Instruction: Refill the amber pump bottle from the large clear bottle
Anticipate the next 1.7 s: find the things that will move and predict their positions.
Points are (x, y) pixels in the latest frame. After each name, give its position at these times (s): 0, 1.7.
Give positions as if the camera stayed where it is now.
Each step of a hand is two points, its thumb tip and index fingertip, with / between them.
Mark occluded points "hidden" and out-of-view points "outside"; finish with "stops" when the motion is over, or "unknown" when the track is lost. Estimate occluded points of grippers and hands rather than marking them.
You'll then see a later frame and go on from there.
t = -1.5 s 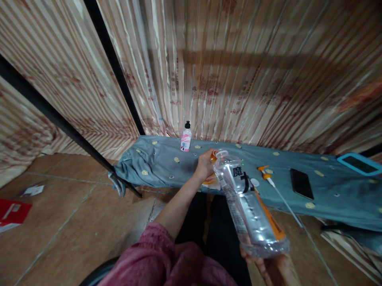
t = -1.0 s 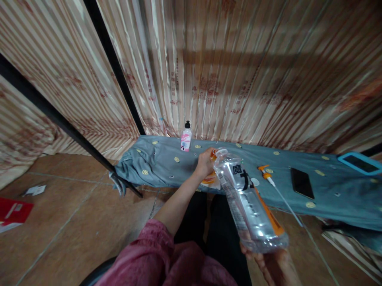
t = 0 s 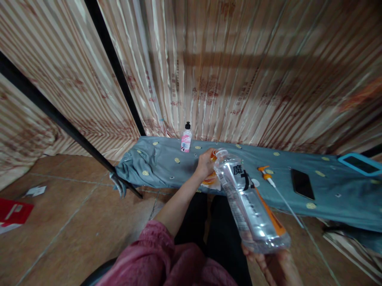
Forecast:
right hand: (280, 243)/(258, 231) (279, 244)/(257, 241)

